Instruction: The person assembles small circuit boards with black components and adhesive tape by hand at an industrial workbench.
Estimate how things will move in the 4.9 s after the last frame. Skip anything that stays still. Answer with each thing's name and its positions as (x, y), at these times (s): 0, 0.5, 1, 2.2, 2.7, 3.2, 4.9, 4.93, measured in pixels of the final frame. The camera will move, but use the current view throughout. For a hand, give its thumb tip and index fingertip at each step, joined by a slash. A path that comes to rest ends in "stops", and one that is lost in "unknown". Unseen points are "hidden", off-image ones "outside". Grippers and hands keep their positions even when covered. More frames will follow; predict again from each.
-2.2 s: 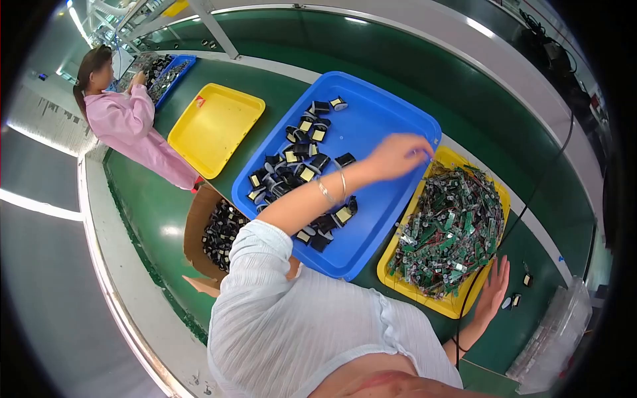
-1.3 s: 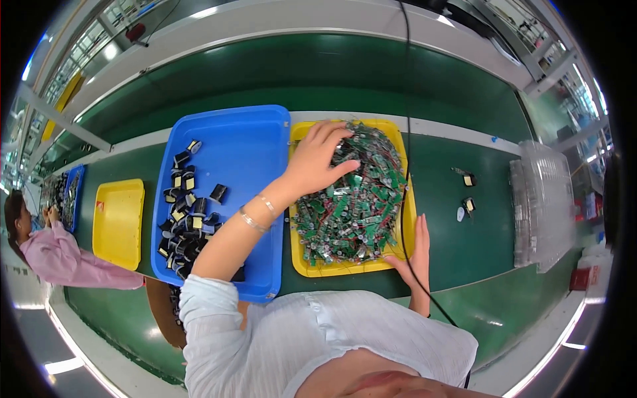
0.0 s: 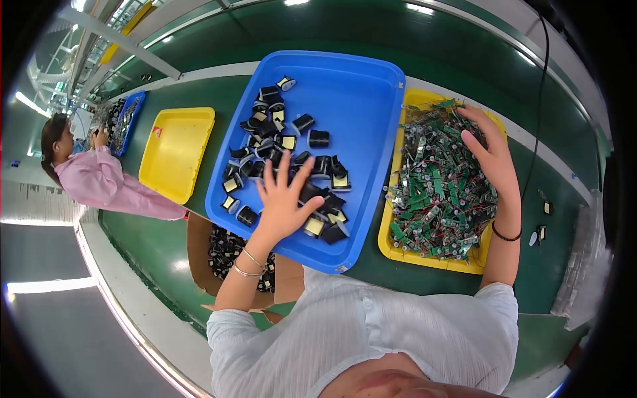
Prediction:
black plastic housing with yellow tape: hidden hidden (387, 149) (405, 183) (411, 195) (397, 175) (415, 192) (414, 192)
small green circuit board with wires: hidden hidden hidden (431, 207) (447, 188) (445, 192) (443, 199) (442, 200)
left hand: (324, 201)/(314, 163) (338, 133)/(319, 120) (380, 127)/(392, 131) (406, 173)/(408, 162) (425, 222)/(408, 190) (404, 184)/(394, 173) (421, 224)/(410, 197) (421, 224)/(409, 197)
right hand: (466, 132)/(465, 111) (486, 134)/(486, 118) (460, 154)/(464, 150) (429, 208)/(427, 192) (451, 186)/(446, 176) (452, 186)/(437, 183) (431, 205)/(440, 192) (430, 206)/(440, 193)

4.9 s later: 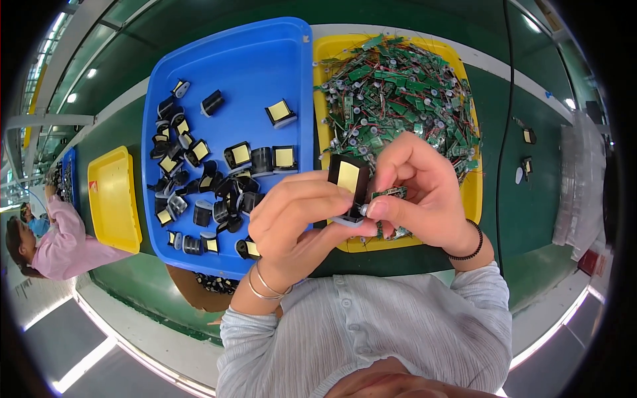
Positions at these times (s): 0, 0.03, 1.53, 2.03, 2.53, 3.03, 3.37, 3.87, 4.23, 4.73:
black plastic housing with yellow tape: (347, 187) (347, 187) (349, 201) (343, 194) (348, 198) (342, 206) (366, 188) (370, 11) (371, 5) outside
black plastic housing with yellow tape: (280, 112) (280, 112) (280, 112) (280, 112) (280, 112) (280, 112) (280, 112) (280, 112) (284, 115) (285, 137)
small green circuit board with wires: (388, 195) (387, 195) (382, 210) (373, 197) (373, 204) (362, 212) (370, 205) (381, 15) (365, 9) (342, 2)
left hand: (369, 224)/(340, 202) (369, 225)/(338, 202) (345, 209)/(332, 160) (343, 205)/(324, 156) (350, 215)/(328, 164) (348, 233)/(323, 172) (362, 212)/(349, 141) (284, 161)/(259, 129) (287, 131)/(278, 117) (298, 137)/(283, 131)
right hand: (371, 209)/(382, 183) (371, 209)/(383, 184) (388, 210)/(386, 191) (381, 188)/(383, 182) (374, 206)/(383, 184) (361, 217)/(359, 208) (372, 205)/(390, 197) (396, 31)/(404, 25) (387, 11)/(392, 5) (427, 97)/(429, 84)

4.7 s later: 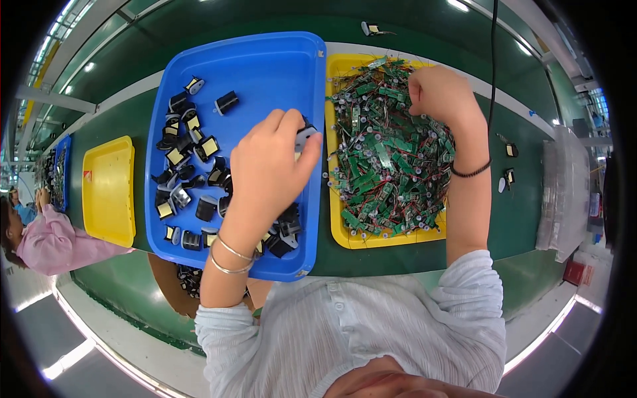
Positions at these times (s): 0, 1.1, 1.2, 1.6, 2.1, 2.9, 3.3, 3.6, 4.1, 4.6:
black plastic housing with yellow tape: (304, 135) (350, 133) (353, 135) (364, 144) (363, 145) (366, 148) (372, 149) (361, 152) (363, 156) (349, 147)
small green circuit board with wires: hidden (416, 130) (420, 129) (401, 160) (378, 175) (390, 170) (397, 168) (393, 167) (393, 173) (361, 167)
left hand: (312, 138)/(299, 131) (346, 163)/(340, 140) (349, 165)/(344, 143) (359, 175)/(354, 152) (361, 177)/(351, 154) (361, 184)/(359, 159) (365, 186)/(365, 162) (364, 184)/(359, 162) (368, 187)/(359, 168) (349, 172)/(338, 145)
right hand: (421, 112)/(423, 101) (419, 124)/(415, 112) (430, 122)/(420, 108) (397, 167)/(412, 150) (377, 175)/(378, 166) (379, 175)/(397, 151) (378, 175)/(398, 150) (370, 171)/(395, 152) (372, 177)/(387, 160) (374, 178)/(385, 159)

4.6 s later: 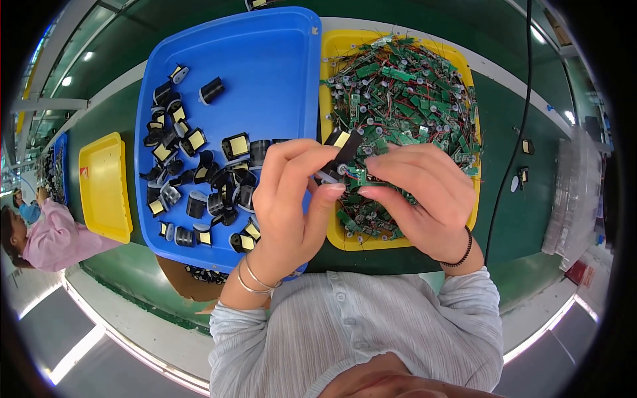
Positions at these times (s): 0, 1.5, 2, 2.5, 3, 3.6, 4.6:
black plastic housing with yellow tape: (340, 154) (355, 213) (346, 204) (343, 201) (347, 180) (344, 180) (375, 2)
small green circuit board with wires: (356, 175) (367, 204) (354, 209) (354, 206) (353, 198) (355, 196) (386, 7)
left hand: (341, 179)/(329, 148) (348, 208)/(357, 191) (345, 199)/(354, 187) (348, 197)/(350, 182) (352, 197)/(351, 149) (354, 205)/(361, 161) (248, 148)/(233, 144)
right hand: (372, 186)/(386, 168) (381, 211)/(392, 199) (369, 217)/(388, 202) (362, 216)/(372, 204) (372, 205)/(385, 200) (362, 212)/(370, 205) (402, 17)/(400, 8)

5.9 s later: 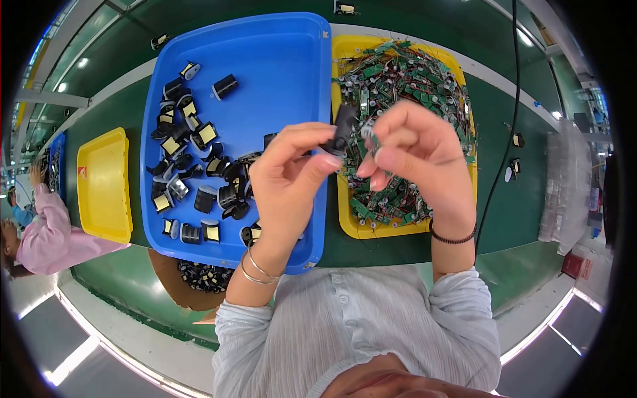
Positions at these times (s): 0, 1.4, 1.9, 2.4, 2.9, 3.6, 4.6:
black plastic housing with yellow tape: (341, 131) (362, 140) (356, 138) (339, 135) (348, 150) (350, 170) (352, 146)
small green circuit board with wires: (374, 142) (398, 151) (392, 149) (358, 153) (372, 162) (378, 168) (359, 162)
left hand: (337, 156)/(330, 131) (369, 190)/(360, 158) (365, 181)/(357, 158) (342, 156)/(328, 133) (344, 163)/(338, 125) (354, 177)/(343, 148) (353, 168)/(342, 110)
right hand: (380, 150)/(376, 141) (372, 175)/(382, 165) (364, 168)/(374, 161) (374, 163)/(429, 95) (377, 179)/(373, 159) (384, 180)/(395, 175) (365, 175)/(379, 169)

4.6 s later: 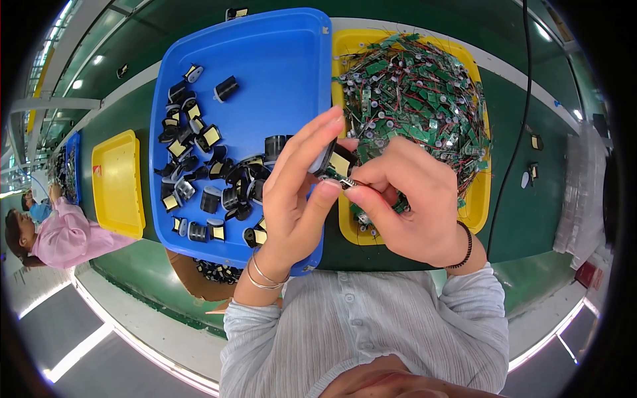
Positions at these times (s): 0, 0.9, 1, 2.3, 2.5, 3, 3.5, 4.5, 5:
black plastic housing with yellow tape: (333, 161) outside outside (337, 3) stops
black plastic housing with yellow tape: (226, 89) (226, 89) (226, 89) (325, 117) (328, 113) (343, 129) (354, 137) (363, 157) (362, 142)
small green circuit board with wires: (340, 179) (403, 2) outside (349, 8) stops
small green circuit board with wires: hidden hidden hidden (401, 25) (377, 90) (393, 158) (373, 166) (382, 184) (374, 171)
left hand: (340, 181)/(330, 118) (269, 106)/(247, 79) (261, 97)/(243, 73) (329, 122)/(336, 106) (336, 129)/(336, 105) (359, 171)/(343, 137) (370, 182)/(349, 151) (378, 203)/(366, 174) (359, 177)/(356, 147)
right hand: (357, 187)/(370, 182) (410, 17)/(412, 11) (411, 3)/outside (405, 20)/(412, 30) (393, 83)/(383, 92) (391, 166)/(396, 142) (379, 165)/(378, 155) (382, 182)/(402, 150) (382, 183)/(389, 158)

